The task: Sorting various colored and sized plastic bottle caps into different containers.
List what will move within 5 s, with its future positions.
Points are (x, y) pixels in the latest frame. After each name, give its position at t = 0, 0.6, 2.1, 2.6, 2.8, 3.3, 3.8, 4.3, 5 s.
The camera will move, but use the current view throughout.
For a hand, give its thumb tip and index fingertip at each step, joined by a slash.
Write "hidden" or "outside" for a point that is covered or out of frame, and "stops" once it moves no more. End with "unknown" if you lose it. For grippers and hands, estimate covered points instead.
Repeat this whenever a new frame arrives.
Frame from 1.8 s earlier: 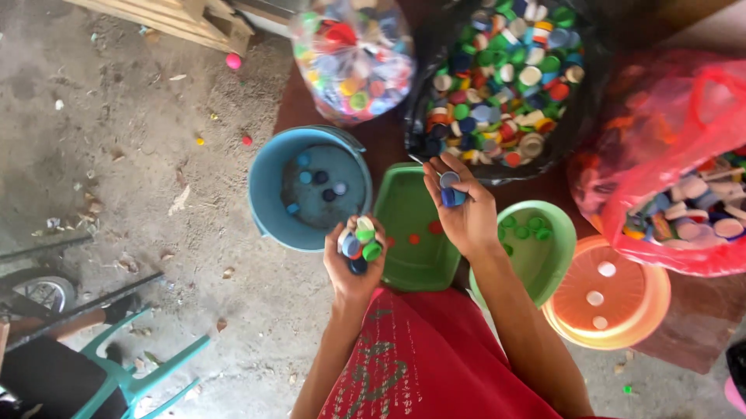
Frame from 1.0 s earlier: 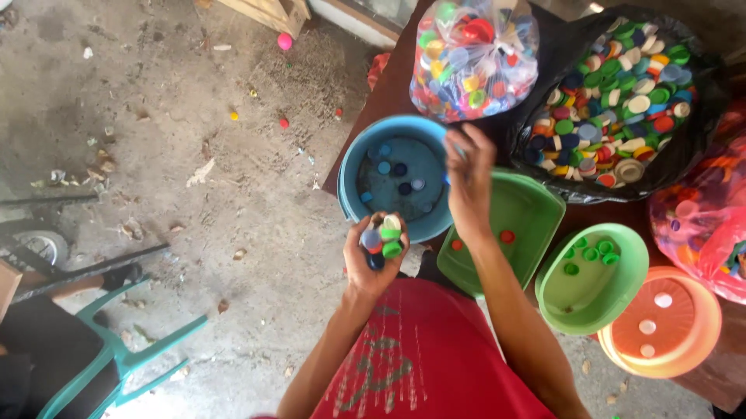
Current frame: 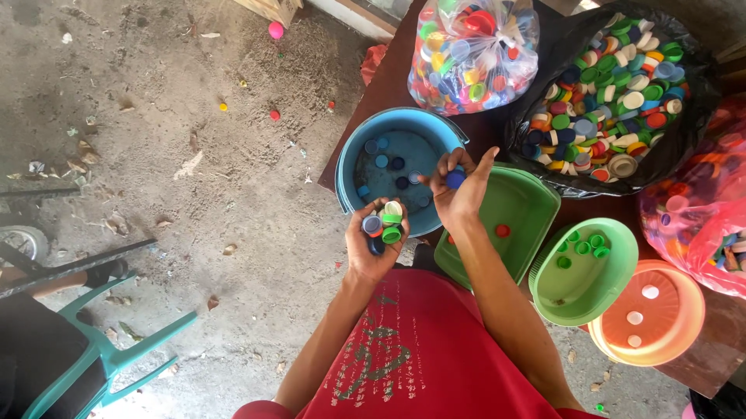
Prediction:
handful of mixed bottle caps: (384, 225) (387, 223) (513, 259) (515, 254) (517, 257) (542, 277) (588, 305) (596, 309) (593, 301)
small bunch of blue bottle caps: (455, 178) (435, 158) hidden hidden hidden hidden hidden hidden hidden
green bottle cap: (392, 234) (394, 231) (518, 272) (568, 281) (602, 311) hidden hidden hidden hidden
cream white bottle cap: (393, 208) (398, 205) (538, 257) (540, 253) (543, 256) (576, 275) (668, 321) (722, 349) hidden
pale blue bottle cap: (372, 223) (376, 220) (498, 246) (499, 245) (502, 247) (532, 268) (580, 295) (586, 297) (592, 296)
left hand: (369, 205)/(382, 202) (373, 201)/(386, 199) (518, 233)/(530, 238) (517, 232)/(530, 235) (519, 235)/(531, 239) (553, 257)/(571, 261) (602, 286)/(622, 293) (614, 290)/(628, 300) (609, 284)/(621, 293)
right hand: (499, 150)/(453, 170) (447, 147)/(442, 142) (579, 300)/(603, 292) (566, 290)/(581, 279) (594, 291)/(610, 277) (571, 292)/(590, 284) (635, 322)/(654, 319) (647, 332)/(666, 323) (663, 339)/(692, 332)

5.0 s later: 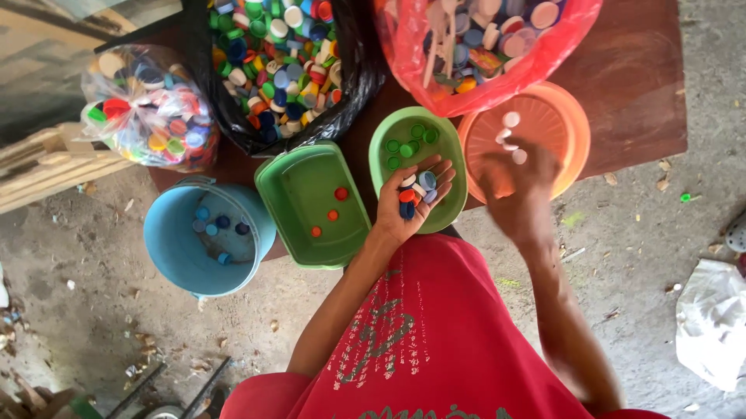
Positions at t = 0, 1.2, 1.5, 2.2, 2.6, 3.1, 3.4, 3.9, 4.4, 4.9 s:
handful of mixed bottle caps: (416, 191) (282, 247) (253, 254) (290, 234) (357, 203) (295, 228) (215, 274) (198, 275) (254, 243) (258, 240)
white bottle cap: hidden hidden (223, 254) (253, 209) (373, 174) (506, 136) stops
pale blue bottle cap: (427, 180) (144, 258) (132, 265) hidden hidden hidden hidden hidden hidden hidden
orange bottle cap: hidden (293, 238) (274, 247) (309, 233) (366, 210) (309, 233) (236, 270) (222, 273) (258, 248) (283, 215)
left hand: (411, 167)/(435, 160) (264, 230)/(273, 217) (226, 235)/(246, 237) (259, 201)/(291, 229) (337, 167)/(358, 195) (264, 195)/(295, 218) (166, 263)/(213, 263) (149, 261)/(213, 265) (234, 220)/(256, 229) (246, 213)/(257, 223)
right hand: (480, 175)/(490, 150) (192, 267)/(159, 244) (209, 251)/(198, 243) (276, 212)/(275, 194) (474, 165)/(493, 145) (450, 157)/(455, 135) (389, 161)/(386, 142) (321, 206)/(313, 189) (221, 274)/(213, 255) (277, 238)/(269, 220)

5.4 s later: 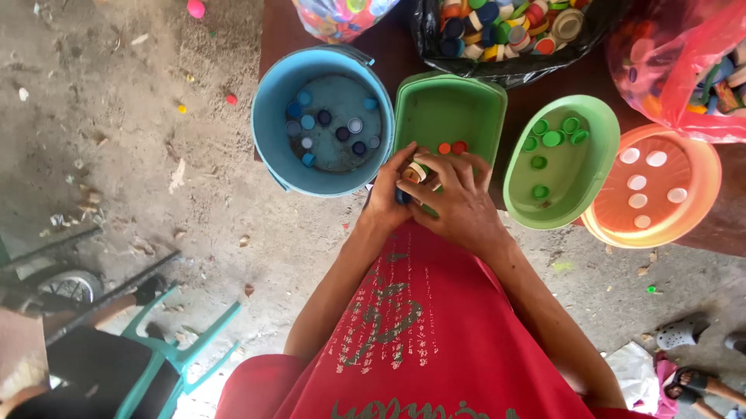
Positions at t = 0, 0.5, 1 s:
handful of mixed bottle caps: (411, 179) (411, 182) (436, 173)
dark navy bottle cap: (402, 196) (348, 138) (348, 138)
left hand: (407, 146)/(421, 152) (399, 149)/(424, 154) (423, 148)/(447, 153)
right hand: (415, 204)/(402, 182) (400, 165)/(398, 133) (439, 200)/(429, 183)

